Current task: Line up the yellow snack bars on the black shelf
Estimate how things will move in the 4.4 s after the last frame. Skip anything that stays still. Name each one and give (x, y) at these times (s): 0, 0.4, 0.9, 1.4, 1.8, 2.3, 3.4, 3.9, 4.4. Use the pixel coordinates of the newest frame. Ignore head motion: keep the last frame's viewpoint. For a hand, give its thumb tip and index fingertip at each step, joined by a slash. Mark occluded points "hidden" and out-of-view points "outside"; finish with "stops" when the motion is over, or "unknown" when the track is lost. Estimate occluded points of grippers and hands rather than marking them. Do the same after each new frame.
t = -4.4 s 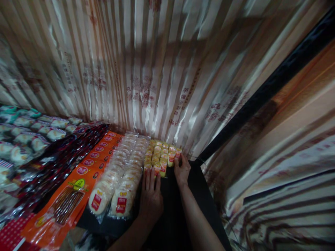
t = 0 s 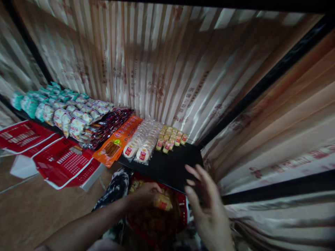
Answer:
yellow snack bar: (163, 202) (169, 179) (178, 162) (172, 153) (171, 147) stops
yellow snack bar: hidden hidden hidden hidden hidden hidden hidden (158, 198) (167, 191)
left hand: (156, 197)/(161, 196) (166, 165)/(168, 170) (169, 157)/(171, 153) (165, 156)/(169, 150) (166, 156)/(170, 149) (166, 157)/(170, 151) (152, 206)/(156, 205) (157, 199)/(155, 194) (163, 194)/(164, 187)

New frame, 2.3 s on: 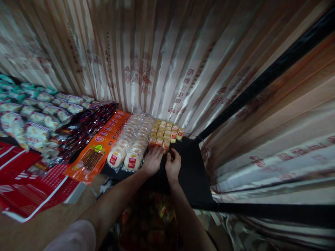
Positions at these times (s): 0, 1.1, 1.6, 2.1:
yellow snack bar: hidden hidden (154, 209) (164, 206)
left hand: (160, 159)/(164, 151) (149, 217)/(153, 214) (153, 210)/(151, 202) (159, 213)/(160, 200)
right hand: (169, 154)/(171, 150) (163, 210)/(160, 203) (159, 222)/(157, 217) (166, 219)/(168, 208)

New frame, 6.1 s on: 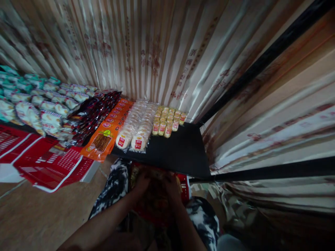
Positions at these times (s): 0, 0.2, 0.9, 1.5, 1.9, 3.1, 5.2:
yellow snack bar: hidden (158, 177) (163, 178) (165, 170) (170, 160) (177, 129) (175, 130)
left hand: (150, 180)/(151, 169) (149, 181)/(152, 171) (155, 181)/(159, 172) (158, 173)/(160, 174) (166, 166)/(166, 168) (173, 143)/(176, 134) unknown
right hand: (164, 177)/(162, 176) (165, 183)/(166, 182) (173, 182)/(173, 182) (176, 170)/(175, 172) (172, 166)/(171, 164) (179, 131)/(180, 131) (179, 188)/(176, 186)

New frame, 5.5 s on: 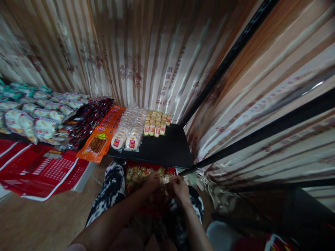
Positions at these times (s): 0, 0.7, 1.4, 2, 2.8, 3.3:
yellow snack bar: (165, 180) (164, 178) (168, 175) (174, 153) (175, 122) (171, 121)
right hand: (172, 179)/(171, 181) (169, 170)/(171, 173) (173, 171)/(171, 175) (170, 159)/(172, 155) (172, 129)/(173, 128) (171, 125)/(172, 125)

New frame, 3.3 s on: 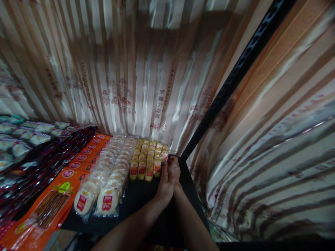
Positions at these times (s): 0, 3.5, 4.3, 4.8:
yellow snack bar: hidden outside (173, 171) (165, 164)
right hand: (166, 160)/(169, 159) outside (174, 176)/(175, 170) (169, 170)/(168, 163)

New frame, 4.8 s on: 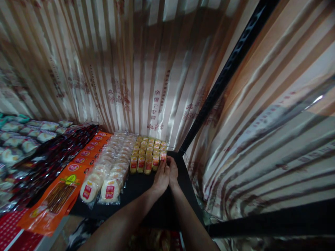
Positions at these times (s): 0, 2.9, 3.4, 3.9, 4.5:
yellow snack bar: hidden outside outside outside (139, 237)
left hand: (167, 167)/(167, 162) outside outside (129, 239)/outside (138, 238)/(138, 233)
right hand: (166, 163)/(166, 158) outside/(156, 245) outside outside outside/(141, 244)

